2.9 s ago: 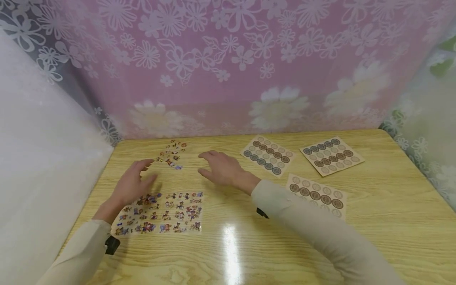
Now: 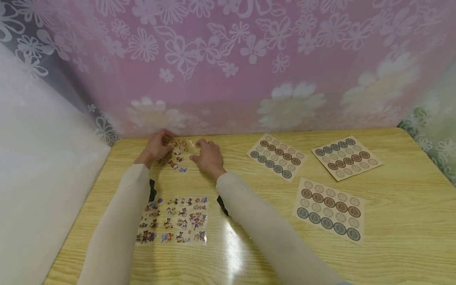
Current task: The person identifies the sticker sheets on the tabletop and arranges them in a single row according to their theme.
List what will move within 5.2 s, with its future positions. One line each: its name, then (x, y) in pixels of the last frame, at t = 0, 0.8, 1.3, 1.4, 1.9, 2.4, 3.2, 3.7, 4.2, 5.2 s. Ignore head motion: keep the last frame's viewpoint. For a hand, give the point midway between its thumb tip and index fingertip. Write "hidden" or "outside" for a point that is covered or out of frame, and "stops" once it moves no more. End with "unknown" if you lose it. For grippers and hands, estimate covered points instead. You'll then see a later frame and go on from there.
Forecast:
clear cartoon sticker sheet: (176, 155) (175, 156) (176, 155) (177, 155) (184, 153) (195, 158) (226, 193) (233, 216) (235, 220) (234, 223)
left hand: (179, 142) (178, 140) (180, 143) (180, 143) (180, 138) (187, 140) (210, 174) (220, 193) (222, 197) (222, 201)
right hand: (198, 150) (198, 148) (198, 151) (199, 150) (203, 143) (214, 141) (241, 172) (250, 191) (252, 196) (251, 199)

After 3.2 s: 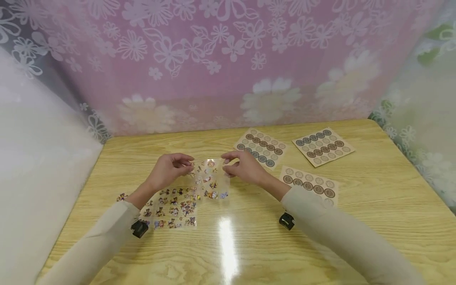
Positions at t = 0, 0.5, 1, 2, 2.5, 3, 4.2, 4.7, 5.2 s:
clear cartoon sticker sheet: (212, 179) (219, 199) (221, 203) stops
left hand: (199, 165) (208, 182) (211, 185) (210, 190) (212, 189) (213, 185) (253, 181) (266, 181) (276, 194)
right hand: (227, 162) (236, 179) (238, 184) (237, 187) (238, 186) (238, 183) (290, 168) (294, 169) (295, 175)

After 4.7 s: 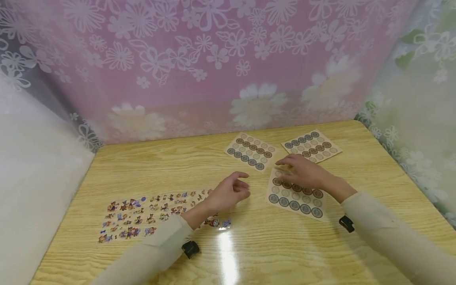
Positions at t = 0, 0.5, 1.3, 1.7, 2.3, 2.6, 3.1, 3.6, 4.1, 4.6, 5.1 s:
tan sheet of round stickers: (296, 194) (296, 194) (296, 194) (296, 194) (295, 196) (295, 196) (295, 197) (295, 197) (296, 197) (296, 201) (279, 209)
left hand: (254, 183) (264, 196) (269, 202) (272, 203) (271, 198) (271, 199) (272, 199) (272, 199) (271, 196) (271, 192) (259, 187)

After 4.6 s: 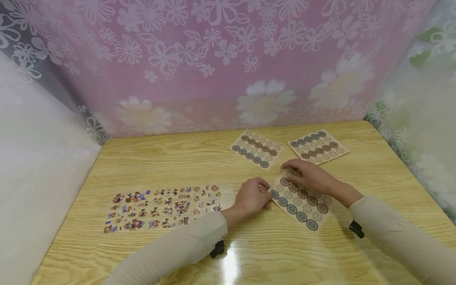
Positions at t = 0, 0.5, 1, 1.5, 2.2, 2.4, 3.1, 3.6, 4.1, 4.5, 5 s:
tan sheet of round stickers: (301, 200) (283, 208) (267, 204) (261, 203) stops
left hand: (275, 191) (263, 185) (252, 179) (247, 179) (244, 179) stops
right hand: (288, 173) (286, 178) (276, 177) (271, 176) (269, 176) (269, 177) (268, 177) (269, 177) stops

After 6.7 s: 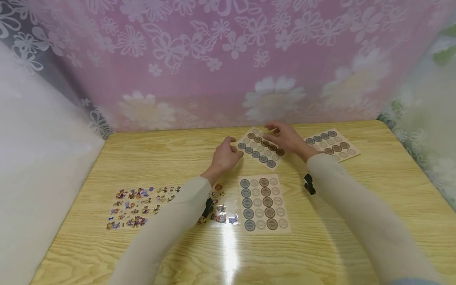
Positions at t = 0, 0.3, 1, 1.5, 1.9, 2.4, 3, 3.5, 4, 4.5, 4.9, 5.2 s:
tan sheet of round stickers: (262, 148) (262, 148) (262, 148) (262, 148) (261, 148) (260, 149) (261, 149) (260, 148) (261, 148) (266, 147) (277, 147) (287, 152)
left hand: (243, 145) (242, 146) (244, 148) (244, 147) (244, 146) (243, 147) (244, 146) (243, 146) (243, 144) (247, 145) (256, 140) (266, 140)
right hand: (268, 131) (262, 131) (256, 131) (255, 131) (255, 133) (254, 131) (256, 131) (254, 130) (254, 131) (257, 131) (271, 127) (286, 131)

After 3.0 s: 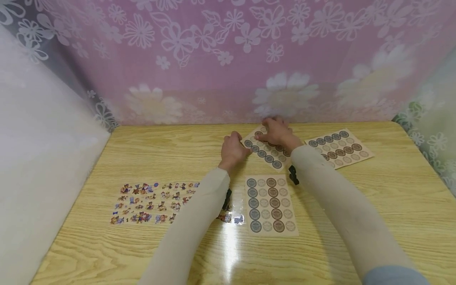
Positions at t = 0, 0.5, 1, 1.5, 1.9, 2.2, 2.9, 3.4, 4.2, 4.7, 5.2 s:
tan sheet of round stickers: (269, 148) (269, 147) (270, 147) (275, 146) (287, 146) (297, 152) (320, 175) (322, 192) (323, 200) stops
left hand: (252, 145) (251, 144) (251, 142) (255, 143) (265, 139) (275, 139) (296, 156) (301, 169) (302, 176) stops
right hand: (264, 129) (263, 128) (263, 129) (266, 129) (281, 125) (297, 130) (324, 149) (330, 167) (329, 177) (329, 179) (330, 180)

